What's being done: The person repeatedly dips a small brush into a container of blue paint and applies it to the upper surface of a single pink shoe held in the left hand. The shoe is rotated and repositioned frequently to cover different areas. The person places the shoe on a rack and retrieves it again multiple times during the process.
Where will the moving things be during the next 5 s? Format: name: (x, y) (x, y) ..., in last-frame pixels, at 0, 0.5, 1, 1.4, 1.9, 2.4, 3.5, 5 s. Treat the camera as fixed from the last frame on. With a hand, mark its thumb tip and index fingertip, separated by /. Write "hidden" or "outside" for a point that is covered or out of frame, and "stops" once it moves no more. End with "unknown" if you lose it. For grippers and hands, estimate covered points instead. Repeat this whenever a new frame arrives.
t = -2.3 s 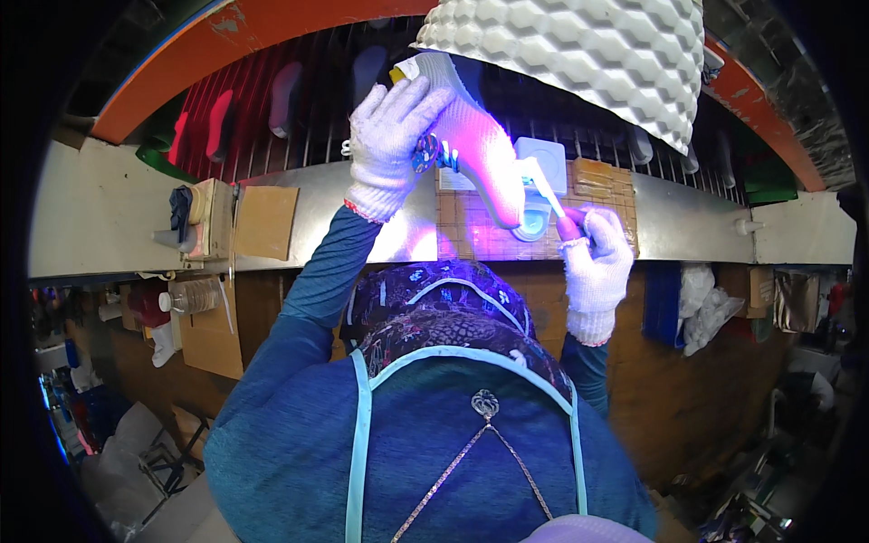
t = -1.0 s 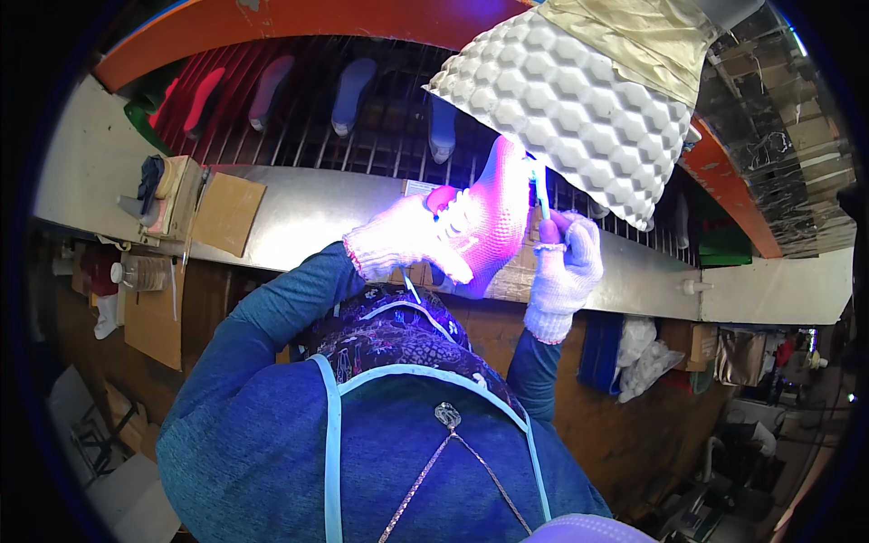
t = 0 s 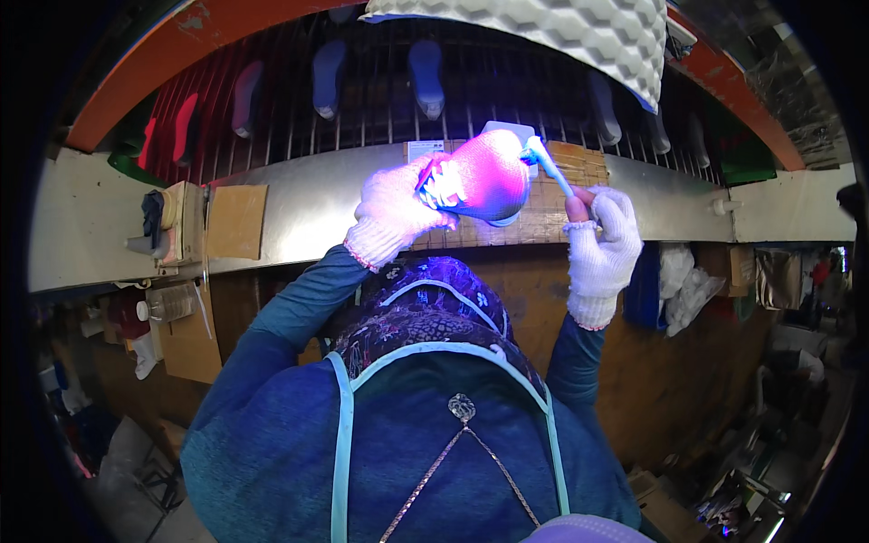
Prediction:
pale knit shoe on a last: (482, 176) (438, 175) (342, 192) (399, 194) (466, 176) (451, 179) (459, 185) (449, 162)
small brush with pink handle: (558, 178) (533, 204) (522, 217) (520, 219) (529, 182) (525, 126) (534, 143) (514, 157)
left hand: (456, 232)/(438, 166) (441, 231)/(420, 172) (313, 173)/(367, 153) (344, 154)/(382, 144) (438, 148)/(436, 119) (434, 180)/(422, 129) (443, 152)/(443, 121) (416, 103)/(435, 97)
right hand: (563, 199)/(575, 190) (546, 223)/(549, 224) (529, 232)/(535, 226) (529, 230)/(526, 233) (536, 211)/(545, 198) (542, 161)/(545, 145) (542, 163)/(551, 151) (528, 185)/(530, 172)

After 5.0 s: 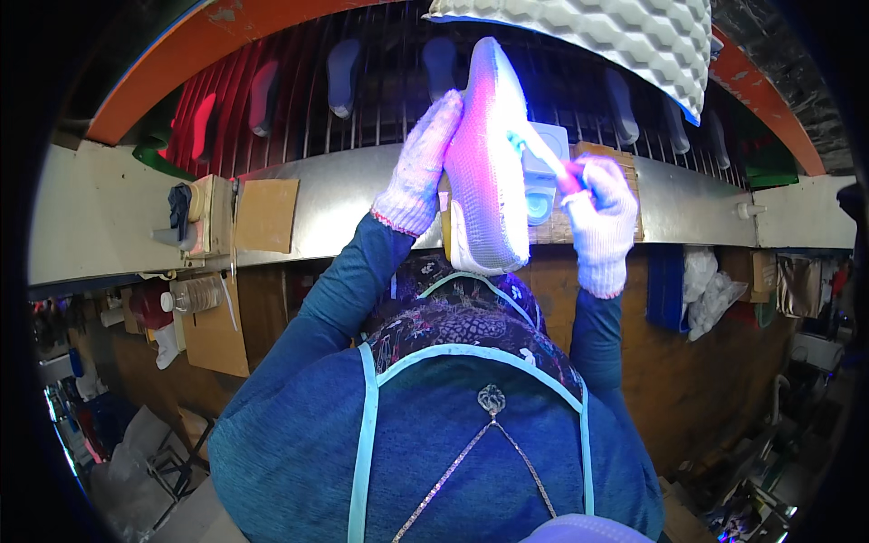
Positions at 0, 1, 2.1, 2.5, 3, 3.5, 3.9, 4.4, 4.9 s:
pale knit shoe on a last: (486, 160) (479, 159) (463, 134) (474, 141) (472, 149) (481, 146) (499, 169) (509, 218) (501, 223)
small brush with pink handle: (549, 157) (565, 221) (559, 187) (572, 182) (570, 172) (571, 164) (576, 157) (558, 153) (557, 158)
left hand: (455, 102)/(471, 97) (452, 121)/(437, 106) (427, 90)/(426, 90) (432, 105)/(453, 118) (427, 114)/(443, 123) (439, 115)/(462, 129) (463, 160)/(488, 193) (479, 220)/(504, 237) (474, 231)/(499, 239)
right hand: (562, 185)/(564, 173) (578, 239)/(583, 234) (569, 207)/(577, 195) (587, 199)/(592, 187) (582, 190)/(593, 186) (589, 179)/(596, 168) (594, 169)/(599, 158) (576, 162)/(581, 153) (591, 171)/(590, 159)

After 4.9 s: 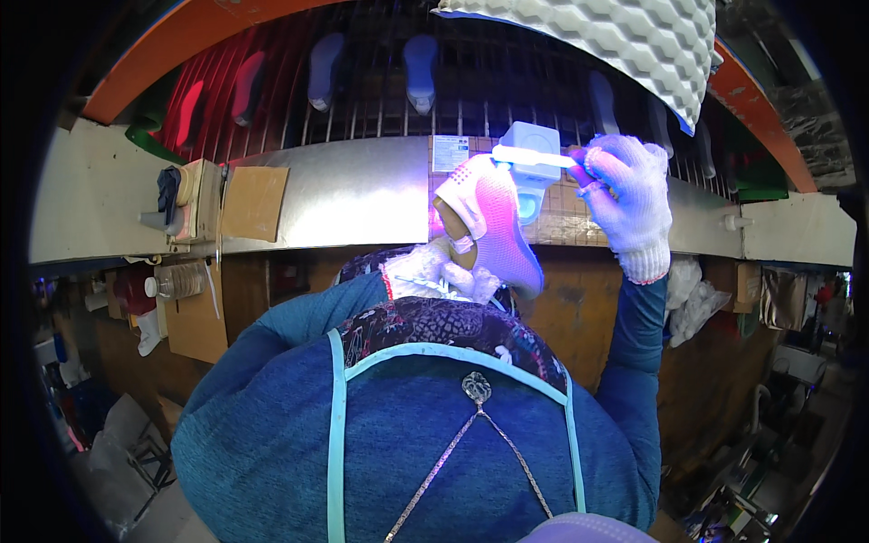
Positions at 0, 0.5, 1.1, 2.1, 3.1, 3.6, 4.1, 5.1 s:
pale knit shoe on a last: (489, 221) (487, 228) (502, 239) (485, 163) (471, 89) (505, 81) stops
small brush with pink handle: (550, 160) (538, 202) (547, 219) (584, 126) (600, 253) (592, 277) (604, 229) (413, 31)
left hand: (461, 229)/(486, 238) (458, 238)/(483, 244) (471, 247)/(498, 256) (469, 165)/(480, 167) (452, 97)/(468, 99) (488, 100)/(502, 102) (412, 90)/(433, 108) (353, 343)/(361, 338)
right hand: (582, 175)/(582, 163) (544, 217)/(549, 208) (559, 232)/(564, 222) (595, 154)/(602, 144) (596, 261)/(588, 256) (587, 289)/(579, 281) (600, 242)/(586, 239) (411, 48)/(404, 55)

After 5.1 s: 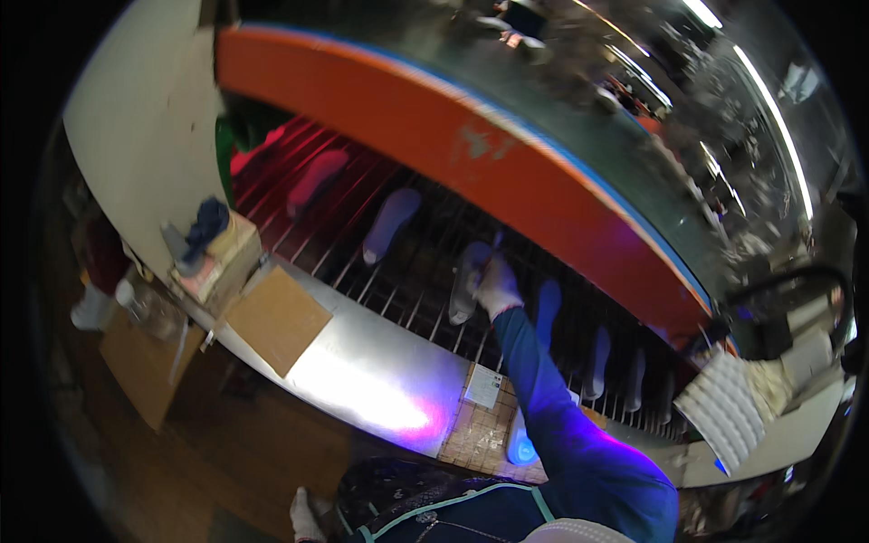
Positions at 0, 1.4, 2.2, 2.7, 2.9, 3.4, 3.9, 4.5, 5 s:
pale knit shoe on a last: hidden (512, 201) (446, 483) (409, 406) (398, 383) (527, 441) (572, 446) (576, 447) (574, 434)
small brush with pink handle: (497, 242) (557, 206) (575, 463) (533, 457) (532, 454) (552, 465) (592, 475) (620, 426) (606, 449)
left hand: (299, 488)/(307, 485) (323, 507)/(332, 519) (465, 421)/(517, 441) (389, 419)/(397, 351) (384, 435)/(380, 356) (523, 421)/(538, 409) (557, 443)/(578, 445) (559, 442)/(580, 444) (570, 410)/(593, 404)
right hand: (487, 256)/(478, 259) (523, 208)/(528, 207) (550, 478)/(551, 468) (532, 475)/(539, 470) (534, 470)/(541, 465) (550, 479)/(551, 476) (589, 494)/(594, 483) (621, 445)/(629, 436) (608, 460)/(613, 451)

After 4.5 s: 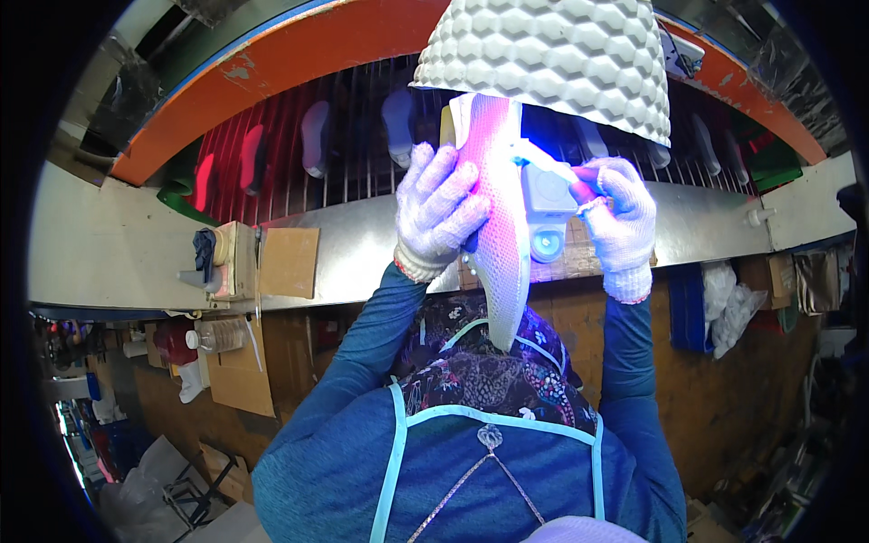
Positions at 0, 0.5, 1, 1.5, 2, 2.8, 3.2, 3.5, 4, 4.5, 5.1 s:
pale knit shoe on a last: (497, 210) (493, 198) (506, 192) (491, 183) (482, 181) (505, 171) (521, 192) (524, 209) (471, 218) (463, 232) (511, 218)
small brush with pink handle: (557, 168) (559, 201) (551, 191) (557, 213) (549, 193) (575, 194) (574, 162) (577, 172) (577, 254) (567, 257) (568, 201)
left hand: (483, 214)/(487, 204) (478, 176)/(481, 157) (482, 163)/(483, 131) (462, 167)/(470, 139) (450, 166)/(456, 136) (481, 209)/(464, 153) (503, 262)/(504, 201) (513, 276)/(527, 227) (408, 187)/(451, 179) (409, 201)/(443, 197) (495, 216)/(482, 165)
right hand: (575, 190)/(577, 175) (569, 214)/(572, 201) (556, 218)/(552, 211) (567, 239)/(565, 230) (562, 219)/(563, 208) (583, 217)/(584, 203) (578, 185)/(582, 169) (582, 193)/(586, 179) (587, 271)/(591, 271) (578, 266)/(577, 264) (574, 228)/(580, 213)

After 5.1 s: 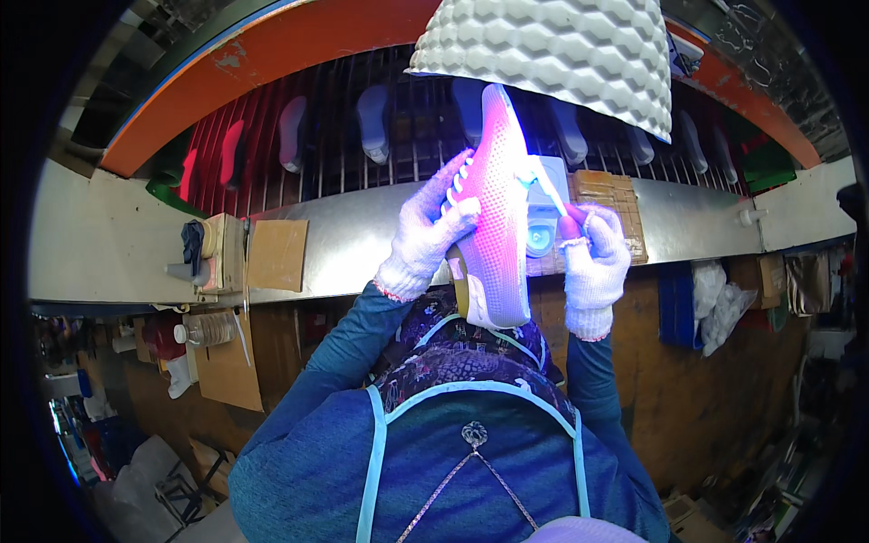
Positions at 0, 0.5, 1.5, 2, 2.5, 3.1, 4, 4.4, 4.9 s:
pale knit shoe on a last: (494, 210) (488, 211) (486, 199) (473, 184) (468, 177) (477, 178) (477, 172) (482, 173) (492, 196)
small brush with pink handle: (553, 194) (560, 137) (555, 178) (542, 199) (530, 226) (559, 241) (559, 220) (567, 220) (578, 213)
left hand: (478, 209)/(466, 157) (475, 222)/(464, 162) (467, 179)/(461, 135) (459, 159)/(450, 121) (448, 139)/(450, 112) (451, 145)/(446, 128) (460, 138)/(449, 121) (456, 139)/(447, 133) (455, 166)/(459, 169)
right hand: (559, 222)/(565, 207) (573, 162)/(577, 147) (568, 202)/(574, 187) (563, 221)/(567, 206) (558, 235)/(562, 223) (571, 259)/(569, 252) (573, 234)/(575, 227) (582, 235)/(587, 224) (596, 225)/(599, 217)

